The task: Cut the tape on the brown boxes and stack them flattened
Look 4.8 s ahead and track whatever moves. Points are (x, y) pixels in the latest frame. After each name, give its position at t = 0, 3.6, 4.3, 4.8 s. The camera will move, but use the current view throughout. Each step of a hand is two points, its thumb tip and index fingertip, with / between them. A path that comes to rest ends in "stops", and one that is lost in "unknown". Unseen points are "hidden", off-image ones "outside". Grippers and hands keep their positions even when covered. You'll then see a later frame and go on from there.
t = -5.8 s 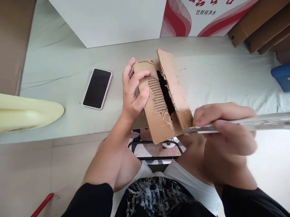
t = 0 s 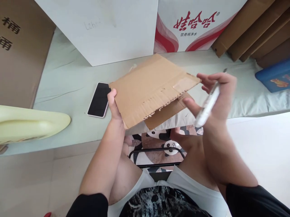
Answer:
white utility knife: (208, 104) hidden (27, 37) outside
small brown taped box: hidden (41, 7) (41, 7) (32, 3)
left hand: (114, 87)/(127, 84) (141, 100)/(142, 101) (61, 102)/(77, 104) (56, 93)/(74, 105)

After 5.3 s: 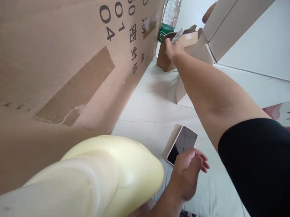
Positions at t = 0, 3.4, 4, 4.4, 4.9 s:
white utility knife: (177, 36) outside outside outside outside
small brown taped box: (174, 51) outside outside outside outside
left hand: (204, 154)/(208, 166) outside unknown
right hand: (162, 42)/(168, 43) outside unknown

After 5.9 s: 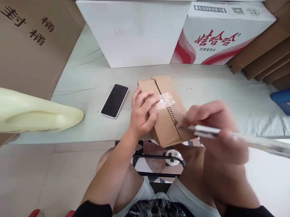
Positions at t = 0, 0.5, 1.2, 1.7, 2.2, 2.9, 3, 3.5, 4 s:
white utility knife: (236, 139) (210, 130) (211, 132) (211, 132) (216, 134) (223, 134) (223, 135) (232, 137) (241, 109)
small brown taped box: (166, 111) (174, 122) (174, 123) (174, 123) (174, 123) (174, 122) (174, 122) (175, 120) (174, 111)
left hand: (157, 112)/(160, 101) (162, 124)/(172, 112) (163, 123)/(171, 110) (161, 124)/(173, 110) (162, 124)/(172, 111) (162, 124)/(171, 111) (162, 123)/(172, 111) (162, 123)/(171, 112) (157, 112)/(167, 100)
right hand: (217, 131)/(198, 124) (180, 118)/(180, 112) (183, 116)/(182, 115) (182, 117)/(180, 116) (183, 119)/(182, 121) (187, 122)/(185, 126) (187, 122)/(185, 126) (192, 126)/(189, 130) (225, 101)/(231, 97)

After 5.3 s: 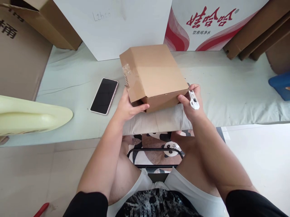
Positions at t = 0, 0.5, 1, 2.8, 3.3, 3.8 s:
white utility knife: (193, 98) (191, 98) (212, 98) (202, 111) (206, 105) (209, 99)
small brown taped box: (154, 77) (161, 73) (165, 78) (157, 124) (166, 127) (159, 105)
left hand: (147, 108)/(138, 87) (146, 97)/(130, 95) (146, 103)/(140, 86) unknown
right hand: (177, 96)/(190, 92) (175, 94)/(194, 92) (200, 85)/(202, 93) (181, 94)/(181, 92) unknown

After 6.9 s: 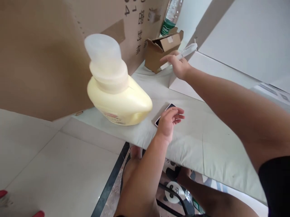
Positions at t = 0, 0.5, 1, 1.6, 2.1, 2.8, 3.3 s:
white utility knife: (180, 56) (193, 52) (245, 102) outside outside outside outside
small brown box with notched flaps: (162, 52) (161, 56) (189, 90) (234, 146) (234, 140) (228, 136) (221, 138)
left hand: (178, 110)/(181, 112) (167, 104)/(169, 105) (198, 110)/(190, 104) (244, 128)/(239, 123) (239, 124)/(220, 118) (231, 129)/(220, 111) (227, 126)/(219, 120)
right hand: (167, 58)/(163, 63) (177, 48)/(171, 49) unknown

